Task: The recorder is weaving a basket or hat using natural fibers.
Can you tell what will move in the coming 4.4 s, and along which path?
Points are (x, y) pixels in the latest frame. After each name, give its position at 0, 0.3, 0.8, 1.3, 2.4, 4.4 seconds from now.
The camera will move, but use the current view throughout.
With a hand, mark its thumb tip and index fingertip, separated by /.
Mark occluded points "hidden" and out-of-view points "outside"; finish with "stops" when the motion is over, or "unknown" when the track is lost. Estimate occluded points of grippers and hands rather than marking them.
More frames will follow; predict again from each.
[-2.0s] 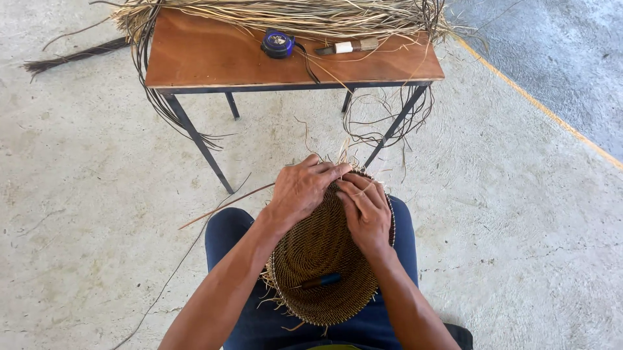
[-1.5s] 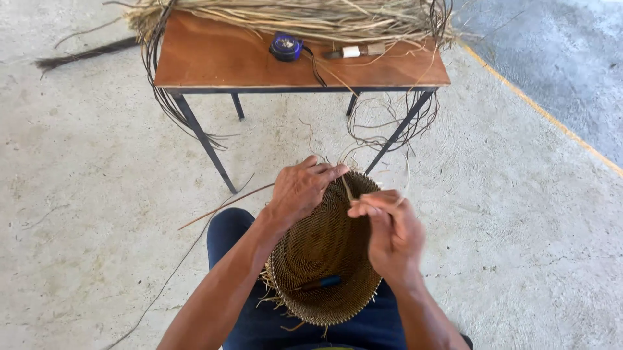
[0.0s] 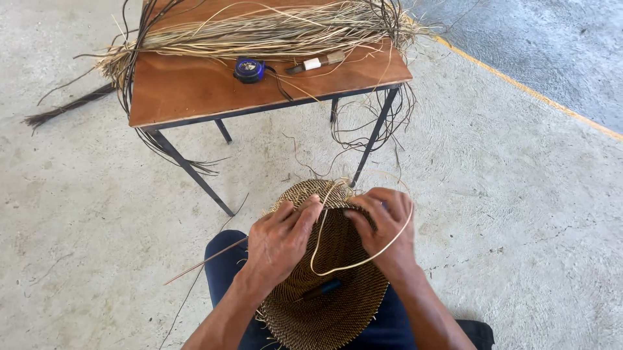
woven brown basket: (323, 267) (320, 265) (310, 262) (311, 261) (312, 257) (311, 249)
pale weaving fiber strand: (355, 265) (334, 221) (334, 210) (345, 211) (339, 171) hidden
left hand: (309, 216)/(314, 200) (304, 201)/(308, 189) (314, 190)/(319, 182) (317, 194)/(319, 184) (319, 188)/(321, 177) (301, 173)/(311, 166)
right hand: (353, 214)/(360, 199) (373, 208)/(377, 198) (369, 207)/(369, 201) (369, 187)/(374, 197) (335, 190)/(335, 186) unknown

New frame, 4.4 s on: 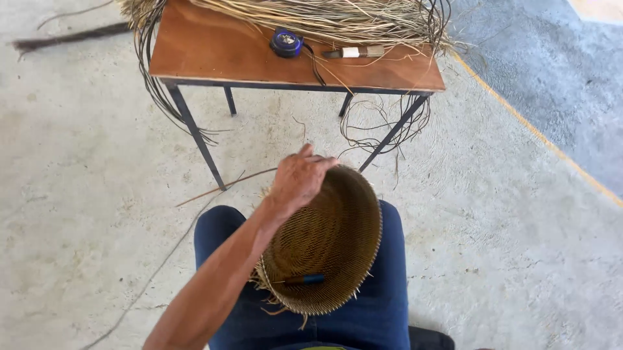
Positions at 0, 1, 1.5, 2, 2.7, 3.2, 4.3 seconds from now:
woven brown basket: (320, 240) (330, 247) (330, 247) (327, 249) (327, 249) (329, 251) (323, 236)
pale weaving fiber strand: hidden (360, 219) (370, 217) (366, 227) (352, 243) (354, 225) (361, 200)
left hand: (325, 162)/(334, 158) (346, 178)/(354, 169) (346, 181)/(356, 170) (349, 177)/(344, 177) (341, 179)/(343, 175) (342, 181)/(340, 176) (336, 165)/(344, 160)

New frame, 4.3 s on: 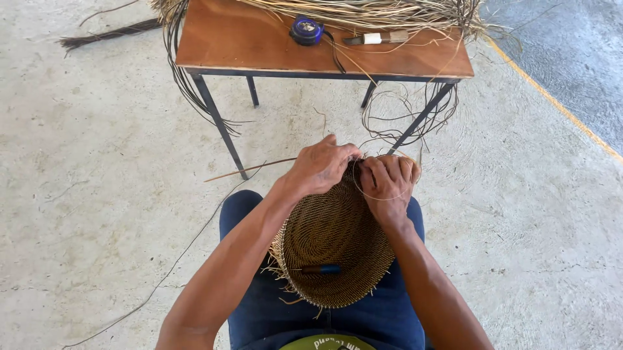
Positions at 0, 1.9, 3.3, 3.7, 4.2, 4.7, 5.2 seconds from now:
pale weaving fiber strand: (375, 198) (348, 249) (373, 245) (376, 245) (385, 222) (392, 161) (401, 175)
left hand: (350, 161)/(358, 156) (349, 173)/(361, 165) (348, 174)/(357, 164) (350, 173)/(355, 165) (348, 169)/(354, 161) stops
right hand: (365, 167)/(367, 162) outside/(435, 337) (375, 162)/(377, 158) (367, 163)/(368, 158) (369, 175)/(372, 168) (373, 169)/(371, 164) (360, 185)/(364, 178)

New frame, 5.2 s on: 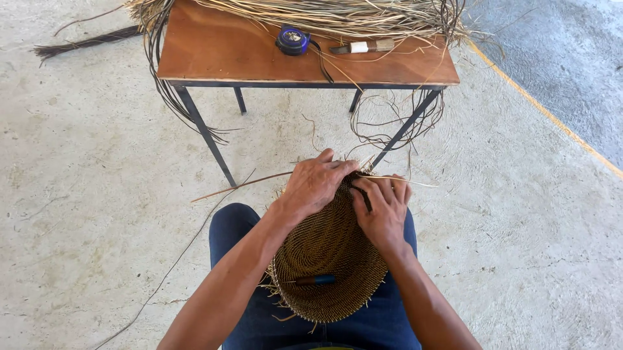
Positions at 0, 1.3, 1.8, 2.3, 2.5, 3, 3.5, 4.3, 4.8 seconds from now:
pale weaving fiber strand: (394, 179) (360, 219) (376, 226) (393, 234) (376, 215) (380, 231) (376, 222) (394, 184) (357, 163)
left hand: (343, 173)/(355, 162) (341, 170)/(355, 163) (340, 168)/(353, 163) (343, 170)/(356, 165) (343, 177)/(354, 170) (343, 181)/(346, 171) (341, 181)/(346, 170) (341, 176)/(347, 167) (339, 174)/(354, 165)
right hand: (354, 190)/(358, 183) (385, 259)/(384, 254) unknown

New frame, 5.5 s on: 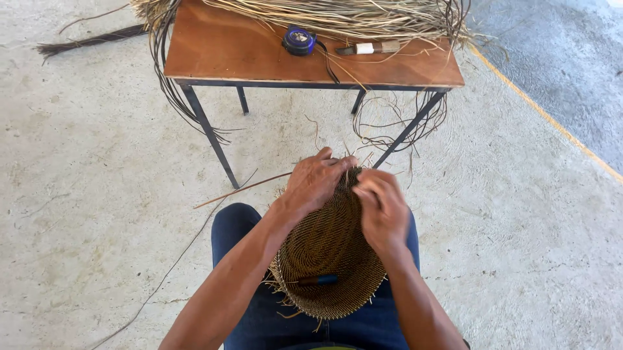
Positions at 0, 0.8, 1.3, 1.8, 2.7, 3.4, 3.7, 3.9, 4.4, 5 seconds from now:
woven brown basket: (332, 243) (337, 240) (337, 242) (338, 248) (337, 248) (333, 243) (328, 252) (332, 253) (338, 253) (340, 254)
pale weaving fiber strand: (350, 178) (385, 198) (386, 225) (379, 237) (379, 246) (377, 205) (393, 250) (408, 260) (416, 262) (416, 258)
left hand: (337, 168)/(354, 157) (339, 166)/(352, 157) (340, 167)/(347, 163) (346, 189)/(353, 158) (348, 184)/(349, 173) (342, 170)/(348, 161) (374, 193)/(382, 185) (380, 196)/(390, 184) (373, 194)/(369, 179) (377, 200)/(359, 182)
right hand: (362, 186)/(362, 185) (464, 238)/(440, 225) (496, 226)/(497, 213) (368, 169)/(368, 159) (359, 173)/(357, 159) (385, 211)/(390, 187) (393, 250)/(412, 218) (405, 224)/(426, 206) (392, 205)/(400, 201) (390, 203)/(397, 200)

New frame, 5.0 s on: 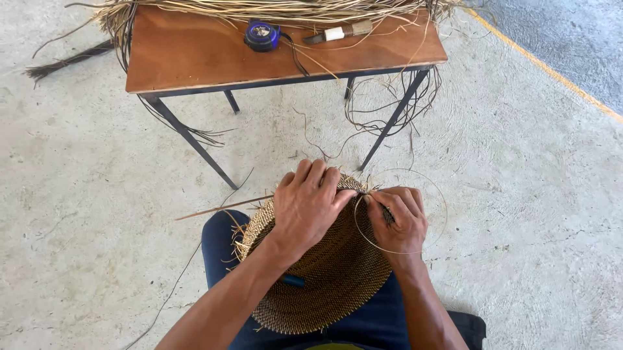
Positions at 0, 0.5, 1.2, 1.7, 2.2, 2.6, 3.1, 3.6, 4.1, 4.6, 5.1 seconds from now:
pale weaving fiber strand: (397, 253) (396, 251) (394, 254) (393, 241) (392, 239) (384, 220) (400, 159) (354, 158) (349, 167) (337, 182) (315, 251)
left hand: (354, 196)/(332, 179) (339, 192)/(329, 168) (339, 192)/(331, 186) (338, 186)/(339, 178) (338, 184)/(352, 175) (339, 176)/(342, 168) (336, 174)/(347, 168) (331, 177)/(357, 170) (332, 176)/(350, 164) (333, 178)/(349, 163) (332, 170)/(345, 165)
right hand: (368, 198)/(373, 194) (366, 198)/(372, 194) (368, 197)/(375, 194) (369, 199)/(376, 189) (375, 193)/(380, 185) (360, 187)/(366, 175) (362, 172)/(361, 168) (359, 166)/(363, 163) (342, 183)/(349, 177) (336, 191)/(338, 185) outside

